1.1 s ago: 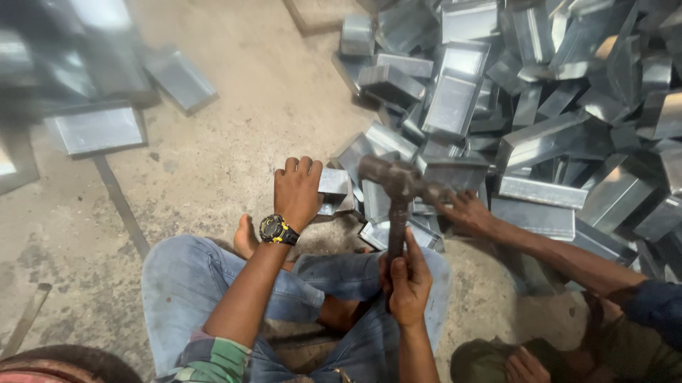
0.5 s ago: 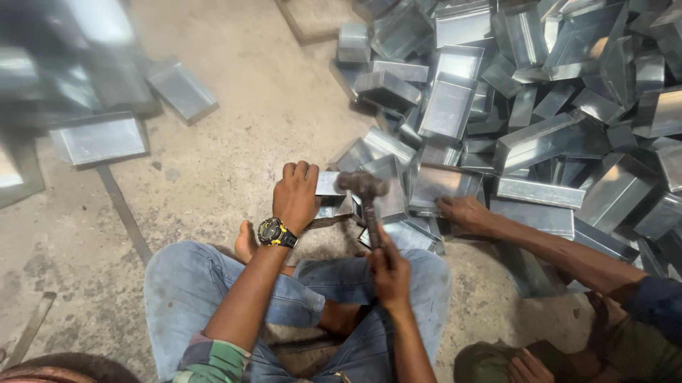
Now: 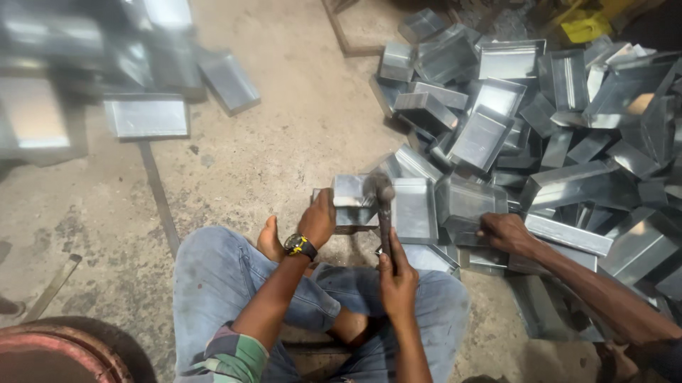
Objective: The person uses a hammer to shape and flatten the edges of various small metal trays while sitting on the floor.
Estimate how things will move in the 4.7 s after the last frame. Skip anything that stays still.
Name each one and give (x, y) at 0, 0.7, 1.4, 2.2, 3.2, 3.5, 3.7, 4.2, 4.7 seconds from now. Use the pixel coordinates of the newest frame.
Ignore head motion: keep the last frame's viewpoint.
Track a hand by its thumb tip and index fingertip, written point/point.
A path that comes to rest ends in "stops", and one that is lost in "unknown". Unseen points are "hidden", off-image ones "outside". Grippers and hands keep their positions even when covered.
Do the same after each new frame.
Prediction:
dark metal hammer: (384, 215) (547, 221) (397, 227) (430, 237) (374, 217) (383, 222) (368, 230) (366, 231) (372, 238)
rectangular sheet-metal tray: (354, 200) (336, 201) (334, 205) (341, 206) (351, 201) (328, 199) (324, 201) (319, 198) outside
left hand: (332, 205)/(330, 194) (351, 215)/(343, 194) (337, 202)/(340, 196) (305, 209)/(293, 191) (319, 214)/(308, 200) (327, 221)/(338, 232) (328, 225)/(335, 243) (317, 224)/(331, 234) outside/(177, 5)
right hand: (382, 254)/(396, 229) (472, 269)/(509, 248) (390, 262)/(405, 239) (412, 277)/(425, 255) (369, 253)/(381, 239) (376, 255)/(387, 241) (367, 258)/(375, 246) (365, 258)/(374, 248) (366, 265)/(374, 256)

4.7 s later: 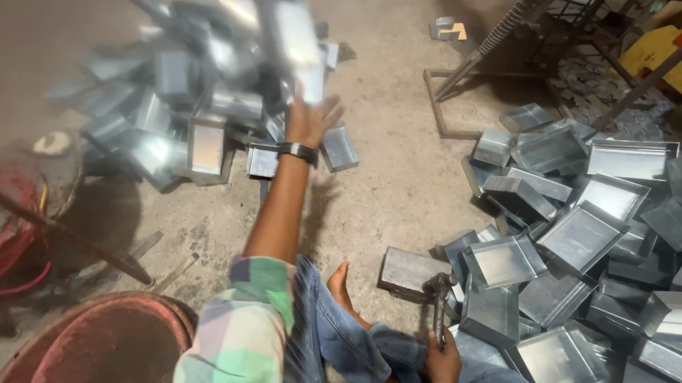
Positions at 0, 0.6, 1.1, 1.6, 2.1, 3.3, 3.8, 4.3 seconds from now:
dark metal hammer: (440, 305) (497, 320) (510, 318) (515, 307) (504, 305) (487, 303) (522, 306) (484, 283)
rectangular sheet-metal tray: (503, 262) (513, 255) (463, 260) (426, 257) (425, 258) (426, 260) (425, 252) (423, 251)
left hand: (295, 88)/(316, 92) (478, 278)/(485, 263) (427, 277)/(430, 278) (437, 264)/(424, 232) (429, 266)/(424, 235) (405, 253)/(408, 240) (431, 262)/(421, 226) (429, 269)/(418, 229)
right hand: (429, 332)/(440, 326) (474, 349)/(484, 341) (489, 348)/(499, 339) (487, 342)/(509, 330) (485, 344)/(503, 335) (474, 338)/(488, 329) (492, 345)/(513, 330) (469, 328)/(485, 313)

